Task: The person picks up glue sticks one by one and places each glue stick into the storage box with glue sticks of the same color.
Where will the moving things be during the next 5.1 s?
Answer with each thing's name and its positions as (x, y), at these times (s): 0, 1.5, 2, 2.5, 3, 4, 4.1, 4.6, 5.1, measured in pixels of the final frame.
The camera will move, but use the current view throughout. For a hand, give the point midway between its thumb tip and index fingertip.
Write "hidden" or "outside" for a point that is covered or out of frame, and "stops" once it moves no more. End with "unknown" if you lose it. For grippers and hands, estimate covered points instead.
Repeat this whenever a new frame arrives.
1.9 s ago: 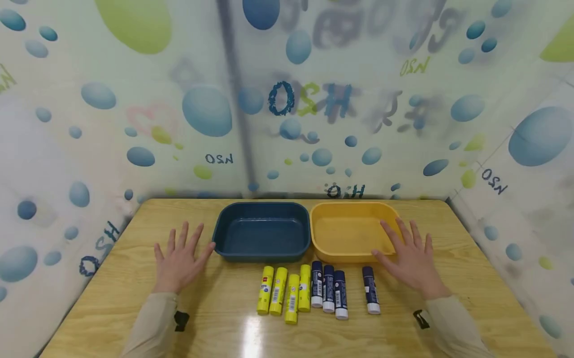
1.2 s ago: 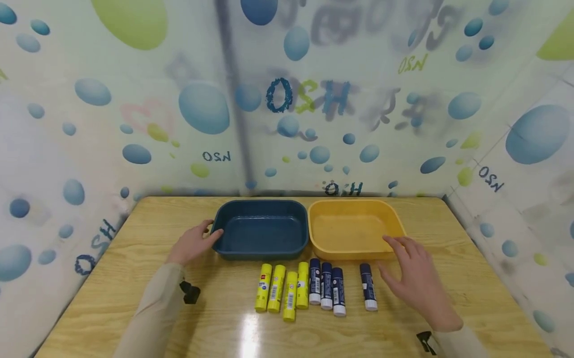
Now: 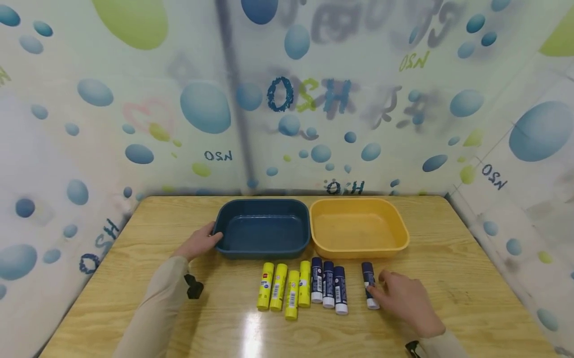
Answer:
dark blue glue stick: (370, 284) (363, 279) (352, 269) (343, 250) (334, 228) (331, 231) (328, 231) (323, 228) (322, 232)
right hand: (370, 289) (356, 278) (344, 267) (336, 248) (327, 227) (323, 230) (320, 230) (317, 228) (316, 224)

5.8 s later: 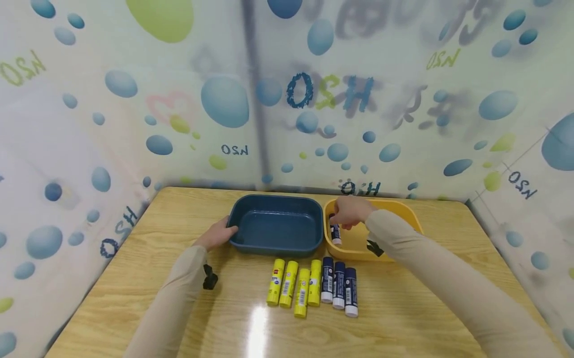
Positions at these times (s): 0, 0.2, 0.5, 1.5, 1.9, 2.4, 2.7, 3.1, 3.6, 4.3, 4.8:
dark blue glue stick: (351, 292) (351, 292) (351, 292) (351, 292) (352, 290) (356, 288) (358, 288) (359, 286) (360, 282) (361, 251) (353, 229)
right hand: (330, 224) (328, 228) (330, 237) (351, 290) (346, 291) (349, 288) (350, 287) (352, 284) (350, 277) (353, 249) (345, 227)

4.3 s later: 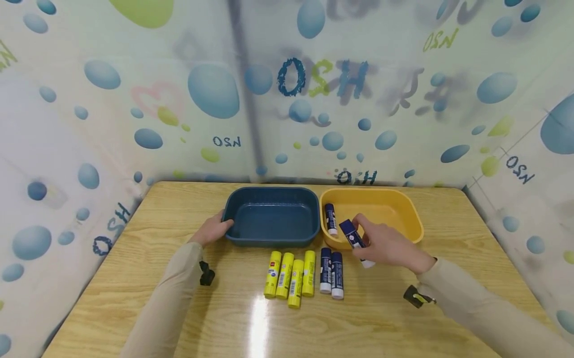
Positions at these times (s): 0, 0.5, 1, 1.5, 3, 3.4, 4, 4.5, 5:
dark blue glue stick: (357, 243) (348, 221) (355, 210) (354, 214) (342, 218) stops
right hand: (348, 242) (341, 220) (346, 208) (347, 215) (342, 224) (333, 230) (320, 250) (335, 270) (334, 277)

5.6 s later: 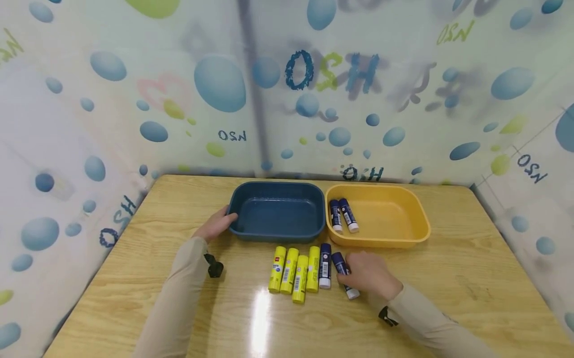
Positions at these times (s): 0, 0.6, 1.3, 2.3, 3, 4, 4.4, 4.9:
dark blue glue stick: (345, 275) (352, 269) (358, 256) (370, 234) hidden (368, 214) (362, 216) (363, 215)
right hand: (340, 278) (346, 271) (353, 259) (364, 237) unknown

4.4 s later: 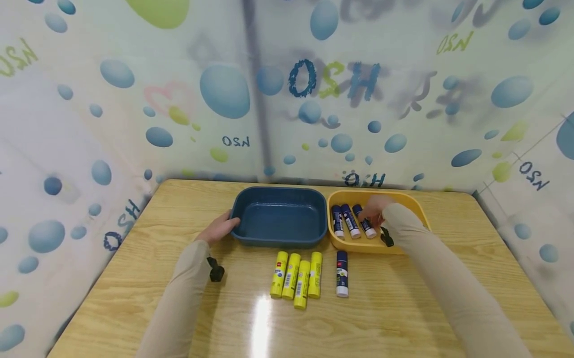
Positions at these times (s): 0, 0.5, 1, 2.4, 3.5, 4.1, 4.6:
dark blue glue stick: (342, 273) (342, 273) (342, 273) (344, 273) (342, 275) (348, 276) (354, 275)
right hand: (358, 220) (358, 223) (357, 247) (340, 274) (331, 271) (339, 274) (343, 272)

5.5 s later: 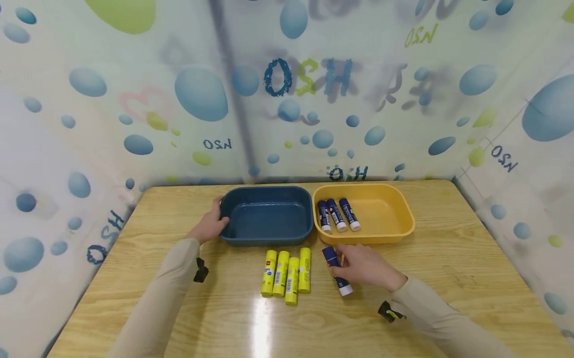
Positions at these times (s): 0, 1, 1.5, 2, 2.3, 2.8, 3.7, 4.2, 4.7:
dark blue glue stick: (337, 271) (348, 238) (355, 223) (357, 213) (358, 212) (356, 212) stops
right hand: (329, 267) (344, 236) (352, 224) (355, 213) (355, 211) (353, 210) (355, 207) (353, 220) (339, 235)

